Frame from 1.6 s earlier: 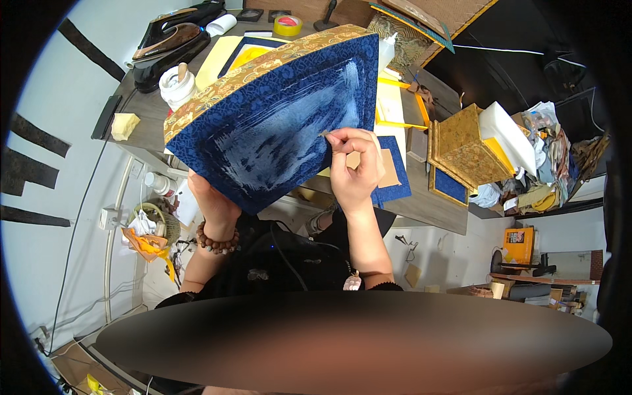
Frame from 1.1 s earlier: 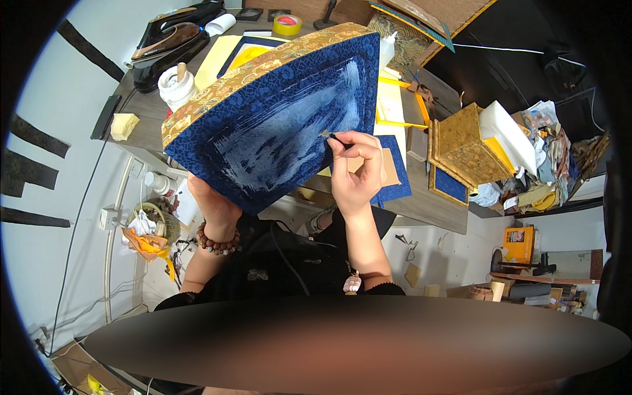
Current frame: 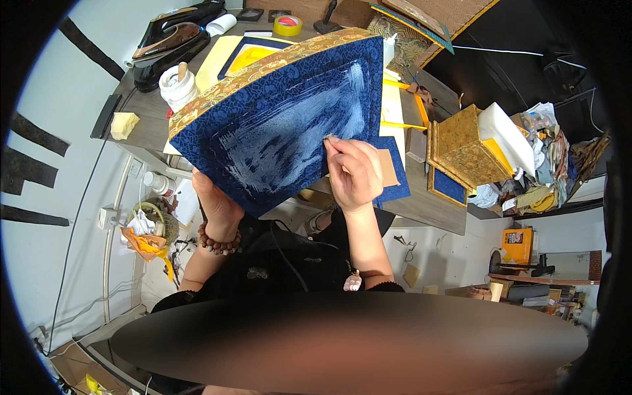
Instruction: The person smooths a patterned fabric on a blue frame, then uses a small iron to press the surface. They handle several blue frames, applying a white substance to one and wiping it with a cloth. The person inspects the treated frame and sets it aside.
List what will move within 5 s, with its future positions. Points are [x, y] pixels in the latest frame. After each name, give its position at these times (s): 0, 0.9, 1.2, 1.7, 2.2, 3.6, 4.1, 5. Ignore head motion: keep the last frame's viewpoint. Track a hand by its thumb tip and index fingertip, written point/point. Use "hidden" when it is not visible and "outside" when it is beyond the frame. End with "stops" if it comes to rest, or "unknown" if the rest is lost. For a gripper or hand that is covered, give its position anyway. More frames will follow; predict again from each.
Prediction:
blue fabric-covered box lid with gold patterned sides: [282, 128] [284, 129] [287, 133] [286, 132] [285, 131] [283, 131] [274, 122] [262, 115]
right hand: [325, 145]/[335, 151] [331, 150]/[334, 157] [336, 163]/[339, 163] [339, 162]/[341, 160] [343, 155]/[343, 155] [341, 161]/[343, 163] [337, 167]/[376, 150] [321, 181]/[333, 174]

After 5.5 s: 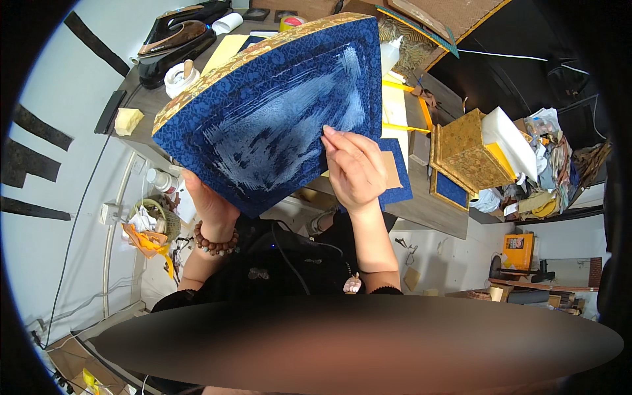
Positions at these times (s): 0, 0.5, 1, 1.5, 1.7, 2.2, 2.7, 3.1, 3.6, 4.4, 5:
blue fabric-covered box lid with gold patterned sides: [276, 118] [276, 120] [277, 120] [278, 120] [279, 119] [280, 118] [280, 117] [284, 120] [267, 110] [262, 109] [298, 146]
left hand: [175, 173]/[203, 128] [179, 177]/[206, 134] [181, 178]/[206, 134] [180, 176]/[207, 133] [181, 175]/[207, 133] [180, 182]/[203, 137] [183, 182]/[205, 136] [180, 180]/[206, 134] [176, 152]/[205, 123] [183, 142]/[210, 124] [228, 144]/[257, 141]
right hand: [324, 142]/[334, 150] [326, 142]/[333, 147] [326, 142]/[331, 151] [329, 138]/[341, 145] [332, 137]/[344, 145] [333, 136]/[347, 146] [329, 139]/[342, 149] [336, 143]/[355, 154] [346, 167]/[363, 164] [305, 207]/[304, 198] [377, 179]/[382, 178]

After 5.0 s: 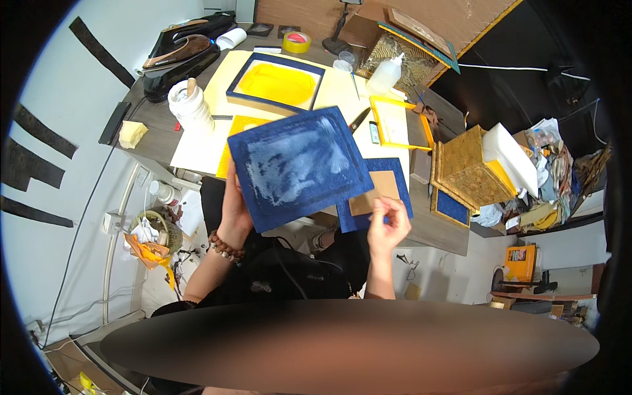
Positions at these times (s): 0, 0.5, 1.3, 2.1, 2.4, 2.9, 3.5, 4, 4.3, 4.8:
blue fabric-covered box lid with gold patterned sides: [299, 166] [303, 174] [306, 171] stops
small white cloth: hidden [393, 135] [271, 147] [299, 147] [291, 153] [292, 147] [285, 153] [281, 167] [292, 192] [292, 193]
left hand: [230, 162]/[259, 159] [246, 167]/[268, 167] [254, 165]/[272, 160] stops
right hand: [376, 199]/[381, 198] [386, 132]/[400, 133] [283, 160]/[265, 148] [309, 165]/[296, 156] [297, 165]/[284, 154] [303, 154]/[286, 147] [289, 163]/[275, 155] [290, 179]/[271, 173] [308, 200]/[287, 199] [307, 203]/[286, 204]

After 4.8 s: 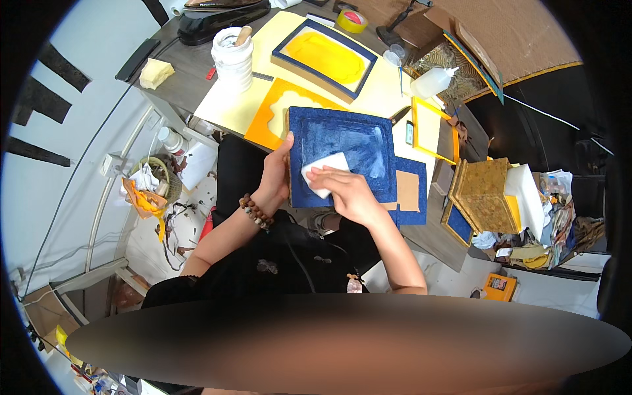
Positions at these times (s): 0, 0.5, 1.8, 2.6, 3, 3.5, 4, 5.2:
small white cloth: [324, 173] [349, 123] [367, 139] [387, 141] [344, 178] [343, 170] [331, 182] [361, 168]
right hand: [336, 187]/[316, 183] [359, 134]/[351, 117] [369, 151]/[360, 137] [392, 155]/[384, 137] [349, 188]/[336, 171] [340, 181]/[329, 166] [340, 197]/[322, 187] [360, 183]/[370, 164]

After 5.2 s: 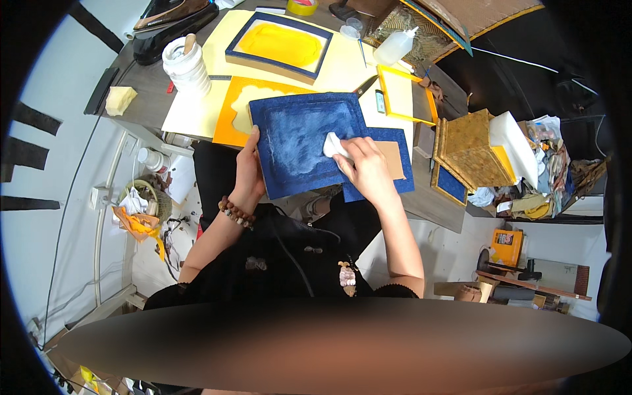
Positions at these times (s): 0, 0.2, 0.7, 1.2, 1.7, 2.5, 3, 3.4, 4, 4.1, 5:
small white cloth: [335, 146] [331, 146] [329, 143] [287, 166] [296, 163] [336, 153] [319, 160] [314, 140] [325, 99] [307, 108] [280, 157]
right hand: [336, 161]/[343, 140] [335, 160]/[338, 139] [340, 154]/[337, 139] [304, 172]/[296, 169] [312, 163]/[308, 161] [342, 164]/[337, 155] [329, 164]/[324, 155] [323, 148]/[318, 141] [334, 107]/[331, 99] [316, 119]/[313, 111] [304, 162]/[292, 159]

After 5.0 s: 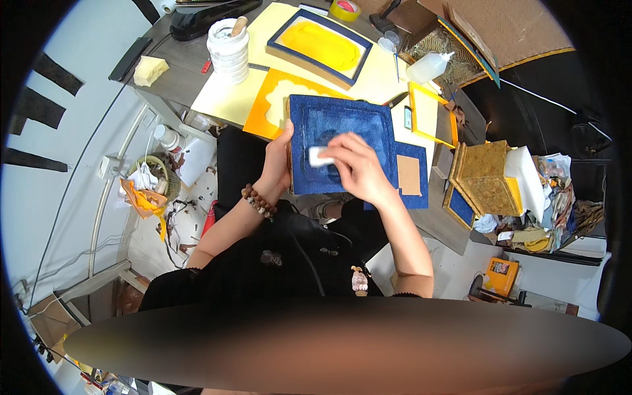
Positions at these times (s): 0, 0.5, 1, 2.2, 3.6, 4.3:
blue fabric-covered box lid with gold patterned sides: [342, 144] [339, 145] [337, 144] [349, 138] [385, 150] [378, 151]
small white cloth: [320, 156] [359, 178] [432, 170] [441, 174] stops
left hand: [288, 122]/[311, 123] [286, 122]/[306, 126] [281, 121]/[301, 126] [275, 106]/[294, 97] [336, 113]/[356, 117] [341, 118]/[356, 118]
right hand: [333, 164]/[323, 160] [372, 183]/[363, 181] [430, 171]/[433, 162] [425, 194]/[426, 172] [427, 189]/[418, 171] [419, 182]/[408, 168]

